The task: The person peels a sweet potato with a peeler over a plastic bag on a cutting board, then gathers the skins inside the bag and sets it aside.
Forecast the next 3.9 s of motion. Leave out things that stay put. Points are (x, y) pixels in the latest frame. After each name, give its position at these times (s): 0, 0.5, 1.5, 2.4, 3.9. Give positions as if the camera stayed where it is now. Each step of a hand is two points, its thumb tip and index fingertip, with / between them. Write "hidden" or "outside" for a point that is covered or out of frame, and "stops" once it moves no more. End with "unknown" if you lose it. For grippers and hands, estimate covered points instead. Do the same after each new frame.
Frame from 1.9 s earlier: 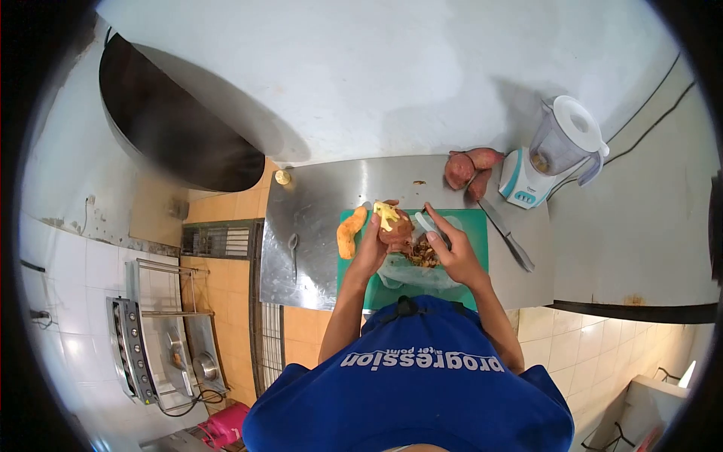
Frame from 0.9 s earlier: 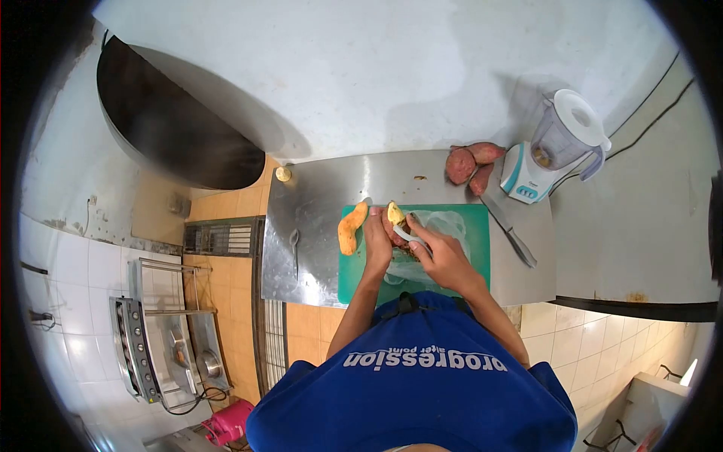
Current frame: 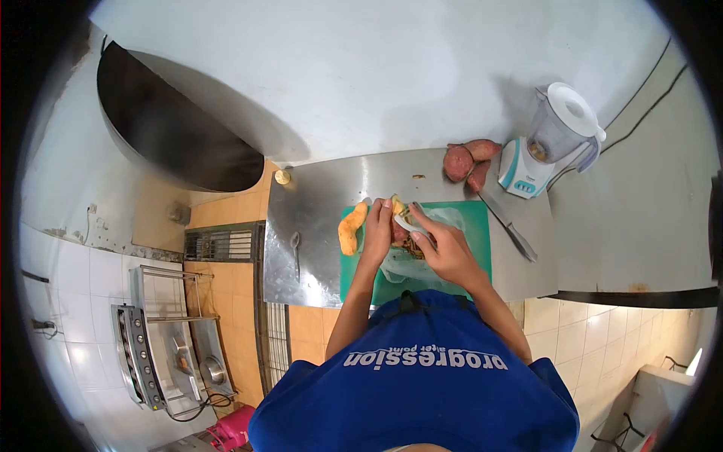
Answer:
partly peeled sweet potato: (399, 220) (375, 204) (390, 205) (384, 213) (366, 208)
left hand: (384, 196)/(393, 209) (361, 183)/(372, 194) (375, 187)/(381, 197) (368, 192)/(379, 198) (345, 186)/(361, 188)
right hand: (418, 235)/(416, 209) (411, 241)/(409, 213) (413, 233)/(409, 204) (416, 242)/(413, 216) (404, 232)/(399, 204)

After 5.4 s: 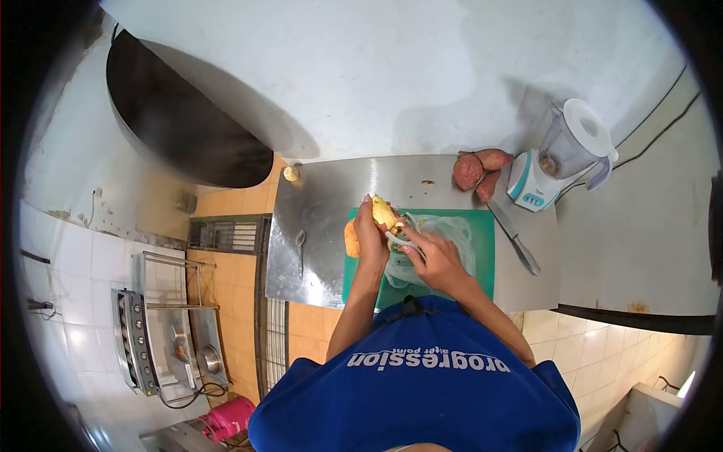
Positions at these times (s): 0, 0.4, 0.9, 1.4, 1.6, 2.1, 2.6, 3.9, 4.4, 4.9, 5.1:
partly peeled sweet potato: (385, 216) (385, 221) (349, 202) (398, 226) (392, 226) (397, 224) (382, 218) (388, 250) (409, 278) stops
pale Y-shaped peeler: (403, 241) (405, 245) (416, 244) (413, 238) (409, 244) (414, 235) (424, 230) (442, 259) stops
left hand: (365, 195)/(381, 198) (367, 204)/(384, 208) (321, 187)/(342, 184) (390, 196)/(395, 208) (385, 197)/(390, 209) (385, 192)/(397, 207) (368, 187)/(383, 198) (383, 223)/(393, 230) (421, 258)/(427, 242) (419, 262)/(422, 248) (420, 262)/(423, 248)
right hand: (406, 246)/(404, 218) (408, 250)/(407, 228) (420, 251)/(418, 228) (418, 241)/(415, 213) (413, 250)/(408, 225) (418, 241)/(417, 214) (425, 238)/(424, 211) (439, 261)/(448, 254) (446, 252)/(442, 254) stops

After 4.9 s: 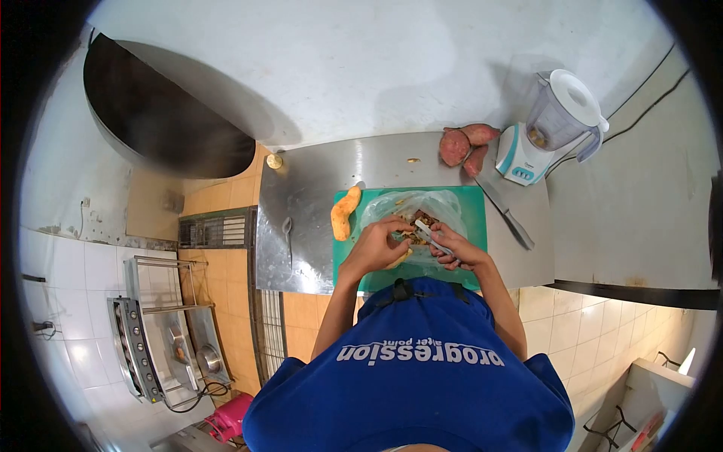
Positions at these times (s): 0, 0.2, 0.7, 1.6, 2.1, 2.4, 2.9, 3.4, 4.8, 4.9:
partly peeled sweet potato: (398, 259) (398, 260) (394, 261) hidden hidden hidden hidden hidden (414, 258) (414, 259)
left hand: (408, 241)/(411, 227) (409, 241)/(412, 226) (407, 239)/(408, 228) (424, 242)/(426, 215) (423, 241)/(422, 213) (416, 243)/(415, 214) (424, 246)/(425, 213) (423, 244)/(423, 208) stops
right hand: (432, 230)/(429, 231) (434, 227)/(428, 231) (445, 218)/(431, 225) (448, 211)/(435, 227) (445, 212)/(433, 216) (444, 213)/(432, 207) (446, 211)/(430, 207) (449, 213)/(431, 208) stops

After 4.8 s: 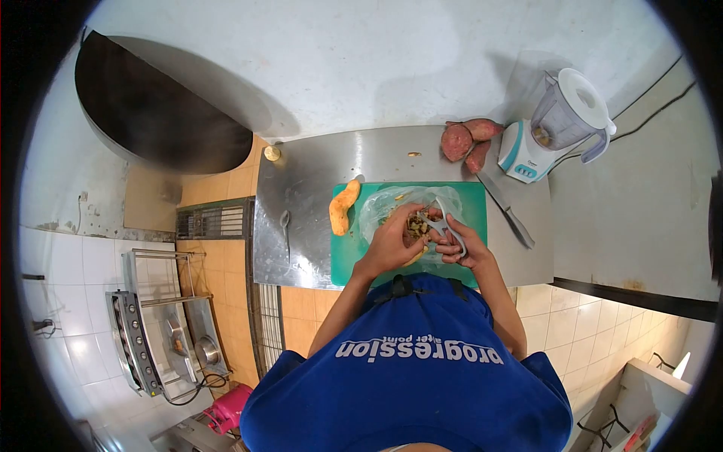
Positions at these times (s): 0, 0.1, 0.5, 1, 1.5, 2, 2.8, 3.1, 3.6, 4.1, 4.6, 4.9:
partly peeled sweet potato: (413, 257) (413, 257) (409, 257) (400, 252) (388, 244) (386, 241) (384, 251) (398, 237) (390, 220) (397, 218) (391, 205) (387, 205)
pale Y-shaped peeler: (442, 227) (441, 227) (441, 229) (438, 230) (437, 230) (432, 233) (429, 235) (444, 229) (449, 224) (447, 223) (410, 219) (407, 221)
left hand: (423, 237)/(421, 204) (423, 237)/(420, 203) (420, 235)/(421, 199) (419, 234)/(425, 204) (394, 222)/(417, 212) (386, 220)/(417, 211) (401, 238)/(408, 223) (410, 216)/(410, 217) (381, 193)/(395, 199) (387, 192)/(405, 199) (367, 181)/(390, 183) (359, 183)/(383, 183)
right hand: (449, 211)/(430, 210) (449, 211)/(430, 210) (447, 217)/(429, 209) (449, 214)/(427, 227) (447, 215)/(422, 226) (440, 216)/(418, 232) (431, 230)/(421, 212) (454, 220)/(431, 205) (461, 214)/(444, 214) (459, 214)/(437, 201) (418, 225)/(411, 198) (415, 228)/(406, 203)

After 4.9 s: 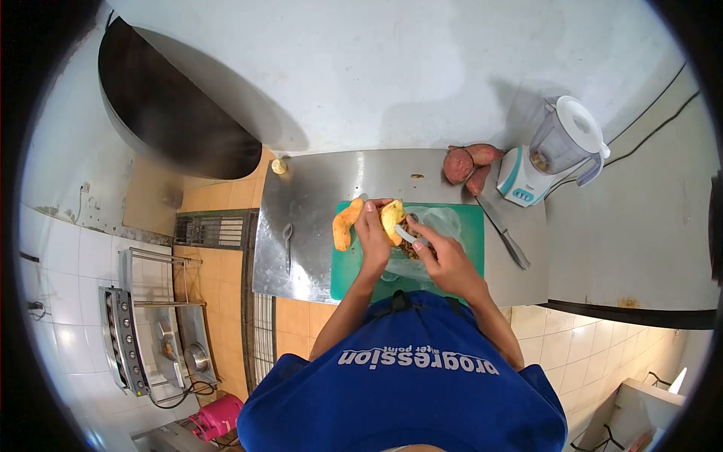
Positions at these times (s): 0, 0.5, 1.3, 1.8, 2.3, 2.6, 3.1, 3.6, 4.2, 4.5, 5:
partly peeled sweet potato: (392, 221) (390, 215) (389, 226) (387, 228) (389, 227) (392, 230) (394, 226) (391, 227) (392, 225) (345, 203) (387, 227)
pale Y-shaped peeler: (411, 237) (413, 227) (422, 239) (413, 245) (409, 241) (411, 244) (426, 233) (413, 243) (415, 245) (444, 239) (407, 241)
left hand: (367, 200)/(389, 201) (365, 194)/(388, 196) (382, 208)/(390, 204) (385, 210)/(388, 212) (383, 208)/(388, 216) (382, 211)/(391, 220) (379, 204)/(393, 211) (376, 205)/(387, 214) (372, 204)/(384, 210) (319, 177)/(338, 182) (371, 200)/(386, 213)
right hand: (418, 244)/(411, 220) (418, 232)/(414, 208) (427, 244)/(420, 214) (418, 252)/(410, 220) (414, 247)/(409, 212) (419, 252)/(412, 215) (431, 243)/(427, 204) (418, 250)/(413, 215) (421, 253)/(416, 221) (448, 249)/(445, 216) (413, 249)/(407, 213)

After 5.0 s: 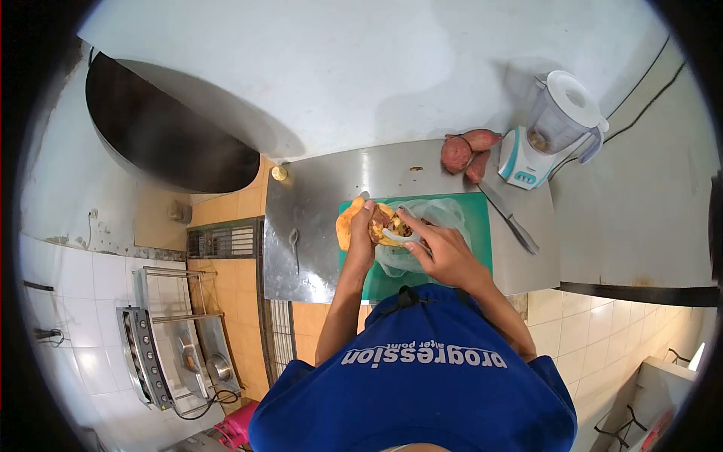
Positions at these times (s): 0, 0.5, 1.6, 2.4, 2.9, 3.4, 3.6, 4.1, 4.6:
partly peeled sweet potato: (384, 224) (375, 216) (389, 215) (392, 217) (391, 215) (392, 216) (391, 218) (378, 205) (386, 215)
pale Y-shaped peeler: (403, 237) (409, 241) (414, 237) (414, 231) (413, 237) (412, 236) (412, 239) (432, 229) (417, 236)
left hand: (366, 199)/(382, 210) (349, 194)/(369, 201) (375, 189)/(388, 202) (372, 189)/(388, 205) (376, 187)/(393, 203) (376, 188)/(393, 198) (378, 191)/(393, 201) (362, 178)/(379, 188) (376, 192)/(389, 199)
right hand: (410, 245)/(401, 208) (417, 247)/(410, 215) (419, 244)/(412, 210) (418, 239)/(413, 205) (417, 245)/(412, 208) (416, 244)/(412, 213) (416, 245)/(413, 216) (433, 235)/(430, 209) (422, 241)/(417, 216)

